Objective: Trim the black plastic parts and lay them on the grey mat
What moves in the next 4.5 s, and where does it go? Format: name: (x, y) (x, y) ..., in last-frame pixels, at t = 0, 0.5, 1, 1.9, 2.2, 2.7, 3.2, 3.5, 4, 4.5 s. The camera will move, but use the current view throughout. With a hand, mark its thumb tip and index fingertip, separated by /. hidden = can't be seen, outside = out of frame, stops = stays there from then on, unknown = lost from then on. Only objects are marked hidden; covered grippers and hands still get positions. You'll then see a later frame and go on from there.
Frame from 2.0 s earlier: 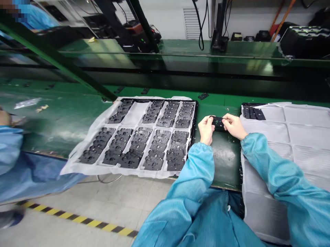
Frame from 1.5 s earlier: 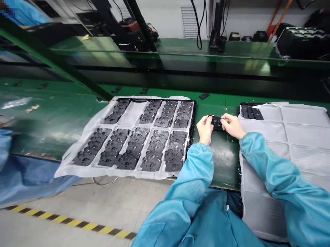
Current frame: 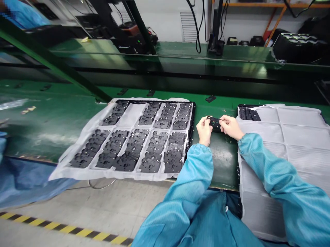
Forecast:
small black plastic plate: (215, 123) (216, 125) (217, 125) (215, 124) (214, 124) (215, 124) (215, 123) (215, 124) (218, 122) (245, 103)
left hand: (210, 118)/(212, 118) (209, 120)/(211, 120) (210, 120)/(212, 120) (209, 121)/(211, 117) (209, 120)/(212, 118) (210, 123)/(212, 115) (210, 118)/(212, 116) (210, 118)/(212, 118) (213, 118)/(213, 117) (219, 120)/(218, 116)
right hand: (219, 122)/(220, 124) (219, 123)/(220, 125) (222, 123)/(222, 126) (219, 122)/(220, 125) (219, 122)/(220, 125) (219, 122)/(220, 124) (219, 121)/(220, 124) (219, 122)/(220, 124) (222, 117)/(220, 118) (251, 96)/(249, 97)

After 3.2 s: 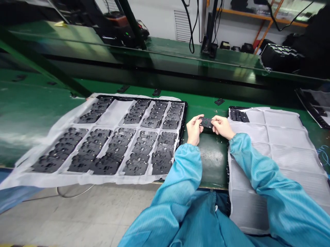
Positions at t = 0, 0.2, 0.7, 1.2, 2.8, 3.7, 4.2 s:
small black plastic plate: (207, 123) (207, 124) (209, 122) (235, 105) hidden (253, 116) (253, 116)
small black plastic plate: (219, 102) (219, 102) (219, 102) (219, 102) (197, 105) (218, 120) (220, 121)
left hand: (202, 118)/(204, 116) (202, 118)/(204, 118) (204, 118)/(205, 117) (210, 120)/(210, 116) (208, 120)/(205, 113) (210, 120)/(206, 118) (213, 121)/(210, 119)
right hand: (211, 121)/(212, 124) (210, 122)/(212, 124) (214, 117)/(212, 118) (241, 98)/(239, 99) (214, 107)/(215, 102) (215, 120)/(214, 118) (218, 118)/(217, 120)

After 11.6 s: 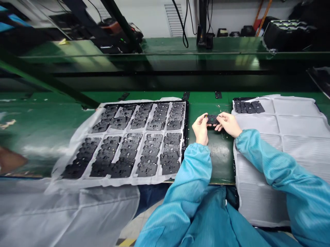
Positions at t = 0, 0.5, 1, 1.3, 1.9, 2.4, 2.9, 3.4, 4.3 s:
small black plastic plate: (212, 120) (211, 122) (217, 121) (221, 119) (262, 106) stops
small black plastic plate: (218, 95) (218, 95) (218, 95) (218, 95) (218, 95) (218, 92) (206, 89) (190, 125) (206, 120)
left hand: (208, 117)/(207, 114) (207, 117)/(207, 116) (211, 117)/(211, 116) (217, 119)/(216, 116) (225, 124)/(227, 123) (220, 123)/(222, 123) (218, 124)/(222, 122) (213, 118)/(214, 124) (218, 120)/(218, 123)
right hand: (215, 117)/(217, 119) (215, 118)/(216, 120) (222, 115)/(219, 115) (227, 109)/(224, 110) (263, 94)/(267, 98) (227, 96)/(228, 88) (221, 90)/(223, 89) (214, 114)/(214, 114) (221, 112)/(219, 113)

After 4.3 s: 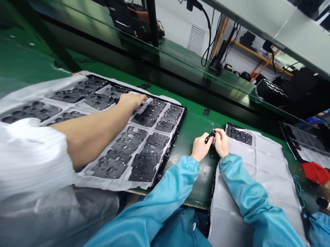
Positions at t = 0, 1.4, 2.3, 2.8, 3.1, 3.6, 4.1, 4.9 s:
left hand: (212, 138)/(211, 140) (213, 137)/(210, 131) (205, 132)/(208, 132) (205, 132)/(207, 131) (206, 135)/(208, 129) (208, 131)/(207, 128) (206, 131)/(207, 128) (206, 132)/(207, 132)

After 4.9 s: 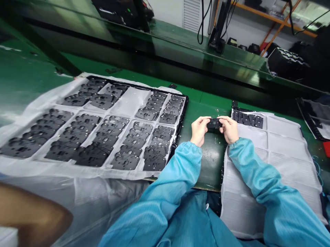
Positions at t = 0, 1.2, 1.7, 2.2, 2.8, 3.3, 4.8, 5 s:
small black plastic plate: (214, 123) (223, 130) (260, 121) (256, 124) (259, 123) stops
small black plastic plate: (173, 86) (173, 86) (173, 86) (173, 86) (173, 86) (173, 86) (210, 122) (213, 122)
left hand: (209, 120)/(210, 119) (220, 129)/(218, 125) (217, 124)/(217, 125) (218, 125)/(218, 126) (214, 124)/(217, 120) (196, 113)/(199, 119) (213, 121)/(210, 122) (214, 122)/(211, 122)
right hand: (219, 120)/(217, 118) (228, 121)/(225, 122) (261, 113)/(263, 112) (254, 121)/(256, 118) (249, 105)/(249, 103) (191, 96)/(197, 91) (215, 118)/(216, 123) (217, 118)/(217, 123)

